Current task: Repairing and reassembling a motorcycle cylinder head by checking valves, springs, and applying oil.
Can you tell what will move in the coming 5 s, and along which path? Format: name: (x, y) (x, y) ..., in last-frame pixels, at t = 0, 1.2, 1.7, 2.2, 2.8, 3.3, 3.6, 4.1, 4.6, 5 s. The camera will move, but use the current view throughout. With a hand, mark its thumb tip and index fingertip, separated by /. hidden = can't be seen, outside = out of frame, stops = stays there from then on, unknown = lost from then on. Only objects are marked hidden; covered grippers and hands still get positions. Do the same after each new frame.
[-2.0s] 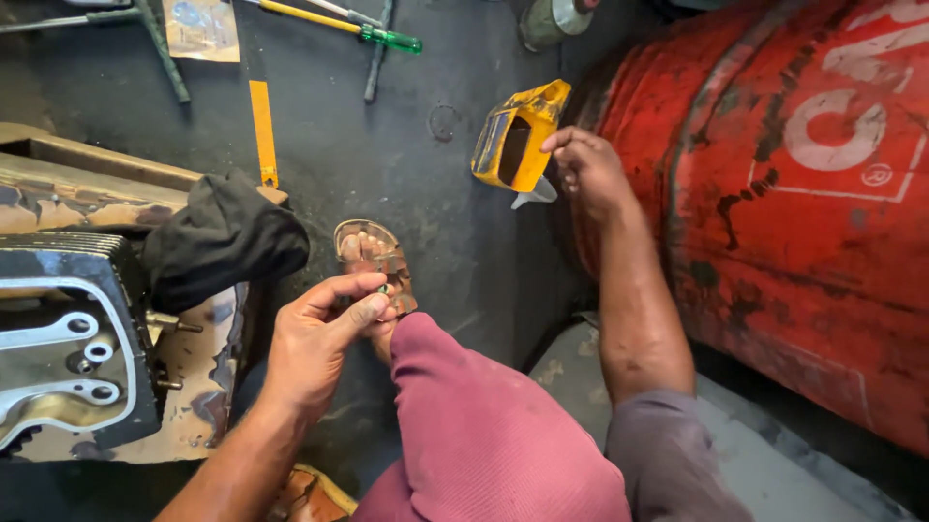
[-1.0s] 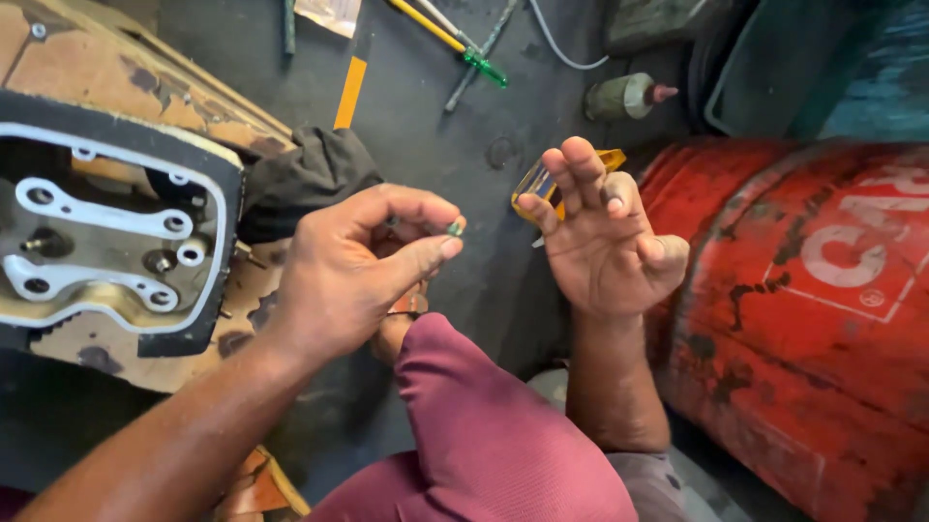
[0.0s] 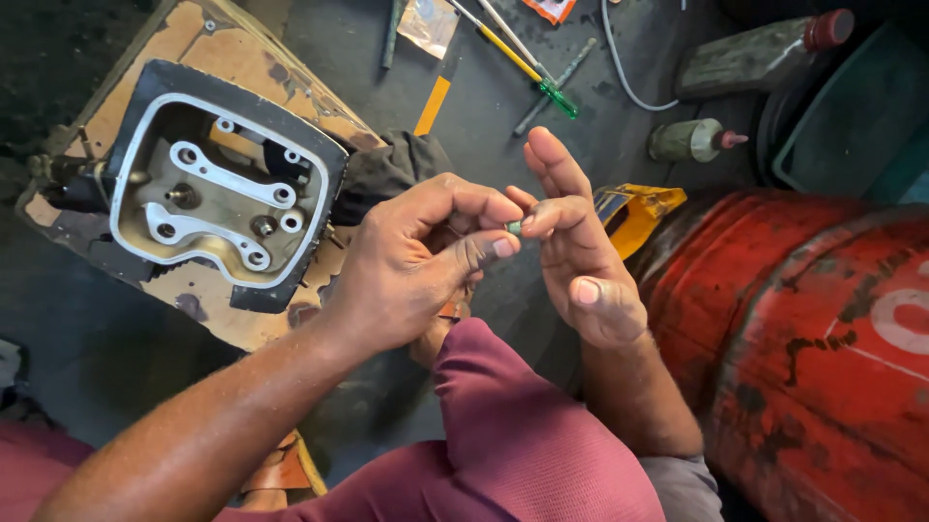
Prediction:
small green valve stem seal: (514, 228) (442, 219) (409, 237) (293, 281) (254, 278) (220, 276) (220, 274) (204, 280) hidden hidden
left hand: (511, 245)/(506, 220) (431, 232)/(440, 211) (400, 253)/(411, 238) (276, 297)/(307, 281) (213, 295)/(199, 293) (224, 298)/(209, 286) (223, 298)/(207, 285) (222, 285)/(190, 286) (227, 264)/(243, 247) (316, 257)/(328, 238)
right hand: (584, 291)/(534, 235) (471, 253)/(532, 236) (408, 250)/(439, 267) (305, 290)/(288, 265) (258, 270)/(165, 242) (277, 272)/(231, 215) (267, 275)/(217, 226) (292, 267)/(265, 196) (380, 263)/(303, 200) (440, 320)/(372, 254)

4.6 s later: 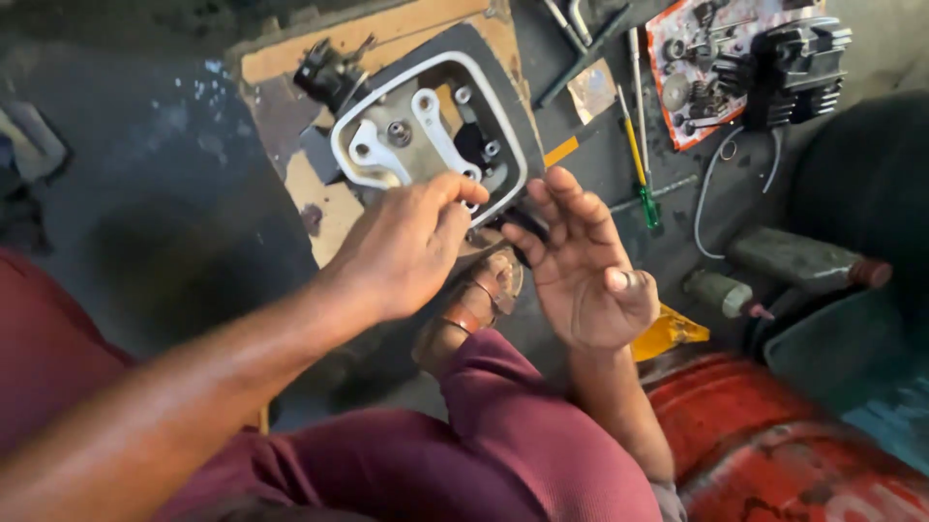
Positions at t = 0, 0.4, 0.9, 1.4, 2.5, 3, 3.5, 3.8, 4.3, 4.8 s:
small green valve stem seal: hidden hidden (601, 252) (605, 256) (616, 265) (577, 247) (353, 98) (402, 131) (406, 134) (413, 138)
black rag: (525, 225) (525, 225) (525, 225) (525, 225) (525, 225) (525, 225) (548, 192) (555, 190) (546, 213) (561, 217)
left hand: (466, 204)/(472, 195) (564, 243)/(580, 234) (581, 253)/(592, 243) (580, 253)/(600, 244) (596, 260)/(609, 255) (562, 248)/(575, 237) (346, 112)/(346, 85) (394, 146)/(398, 123) (389, 131)/(405, 123) (383, 146)/(406, 133)
right hand: (618, 277)/(582, 195) (655, 348)/(622, 268) (647, 344)/(606, 260) (641, 337)/(602, 261) (618, 326)/(610, 266) (564, 254)/(575, 221) (519, 230)/(534, 222) (527, 240)/(523, 215) (542, 249)/(539, 212) (560, 224)/(575, 182)

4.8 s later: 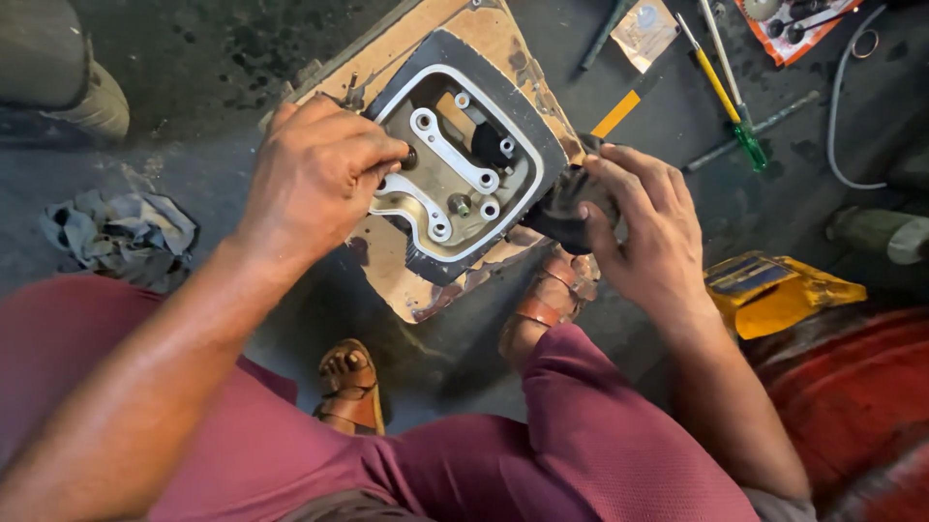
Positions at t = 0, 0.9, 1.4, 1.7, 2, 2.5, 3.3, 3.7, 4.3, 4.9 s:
motorcycle cylinder head: (453, 160) (453, 160) (453, 160) (453, 160) (453, 160) (454, 166) (539, 150) (521, 137) (482, 145) (469, 151)
small green valve stem seal: (460, 204) (460, 204) (457, 205) (463, 207) (470, 204) (470, 204) (578, 181) (566, 164) (529, 173) (511, 177)
small green valve stem seal: (405, 157) (408, 159) (402, 159) (405, 162) (408, 164) (408, 164) (488, 162) (470, 159) (434, 167) (431, 173)
black rag: (569, 207) (596, 133) stops
left hand: (384, 169)/(401, 152) (403, 163)/(410, 146) (403, 172)/(393, 157) (402, 173)/(399, 159) (397, 137)/(361, 87) (397, 97)/(372, 118) (475, 170)/(453, 111) (462, 178)/(442, 104) (419, 178)/(412, 100) (412, 183)/(402, 115)
right hand: (587, 210)/(591, 162) (536, 200)/(566, 142) (466, 229)/(454, 210) (461, 229)/(468, 222) (481, 238)/(509, 205) (499, 233)/(507, 216) (593, 194)/(623, 95) (578, 181)/(609, 82) (541, 184)/(578, 78) (522, 193)/(574, 77)

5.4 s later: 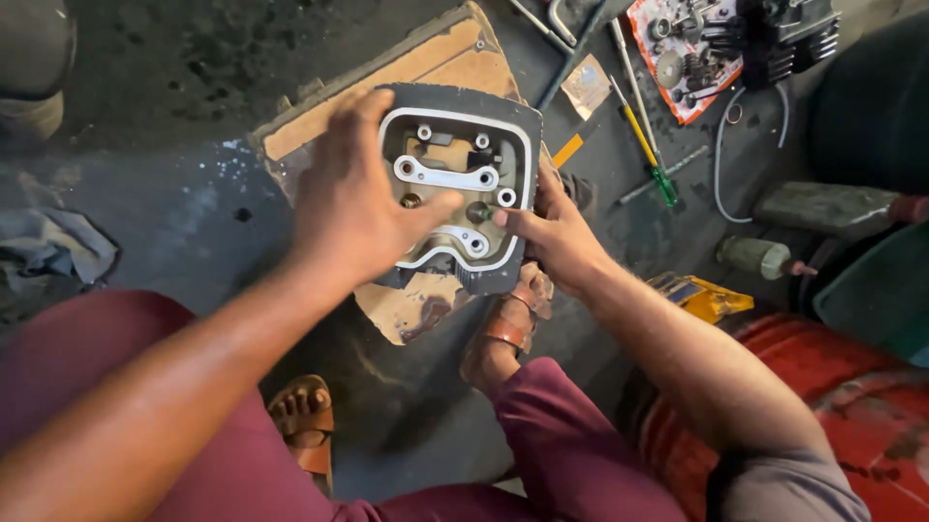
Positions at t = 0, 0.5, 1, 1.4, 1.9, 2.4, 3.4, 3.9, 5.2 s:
motorcycle cylinder head: (454, 188) (441, 192) (437, 192) (447, 190) (448, 190) (451, 192) (455, 220) (451, 205) (451, 205)
small green valve stem seal: (479, 213) (479, 213) (479, 213) (479, 212) hidden hidden hidden (487, 232) (466, 230)
small green valve stem seal: (411, 200) (411, 204) (411, 207) (411, 210) hidden hidden (429, 245) (442, 235) (405, 226)
left hand: (448, 203)/(378, 92) (478, 231)/(393, 87) (474, 232)/(390, 88) (411, 182)/(329, 66) (409, 209)/(384, 156) (417, 223)/(379, 152) (426, 247)/(382, 164) (436, 250)/(432, 231) (408, 241)/(403, 218)
right hand: (497, 219)/(513, 147) (484, 219)/(495, 158) (482, 218)/(491, 159) (521, 214)/(540, 160) (416, 214)/(447, 78) (425, 223)/(443, 86) (471, 217)/(477, 120) (518, 249)/(517, 236) (555, 232)/(557, 207)

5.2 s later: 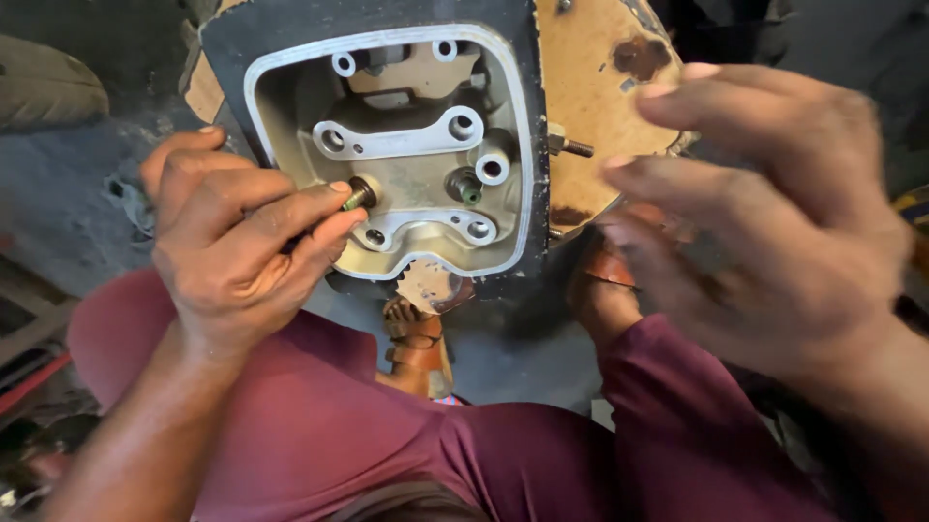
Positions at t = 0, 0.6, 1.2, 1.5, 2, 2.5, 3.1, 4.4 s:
motorcycle cylinder head: (399, 152) (399, 152) (446, 152) (481, 157) (462, 147) (452, 151) (570, 248) (570, 248)
small green valve stem seal: (469, 190) (483, 205) (540, 196) stops
small green valve stem seal: (353, 197) (345, 228) (387, 217) (407, 212) (437, 205) (437, 205) hidden hidden
metal engine valve: hidden hidden hidden hidden hidden outside (886, 354) outside
left hand: (368, 217)/(342, 188) (328, 240)/(330, 235) (491, 265)/(506, 223) (579, 270)/(574, 234) (555, 273)/(545, 230) (557, 249)/(530, 236) (921, 322)/outside (754, 336)/(757, 316)
right hand: (625, 213)/(625, 172) (495, 256)/(472, 228) (818, 211)/(833, 172) (756, 305)/(762, 282) outside outside (843, 345)/(882, 303) outside

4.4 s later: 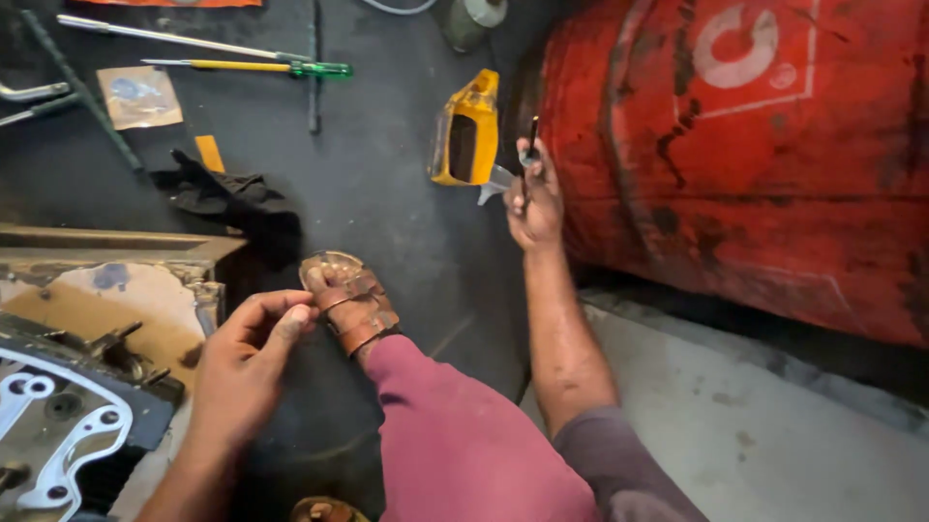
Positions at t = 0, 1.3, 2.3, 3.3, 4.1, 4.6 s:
black rag: (232, 203) (232, 203) (232, 203) (384, 206) (391, 203) (361, 218)
metal engine valve: (531, 145) (526, 126) (489, 137) (451, 141) (363, 175) (406, 136)
left hand: (300, 314)/(309, 301) (303, 333)/(299, 316) (305, 220)/(244, 175) (353, 185)/(341, 176) (339, 185)/(295, 194) (284, 385)/(185, 357)
right hand: (534, 173)/(534, 146) (538, 134)/(543, 103) (496, 143)/(503, 120) (480, 152)/(458, 148) (391, 193)/(372, 184) (440, 152)/(441, 137)

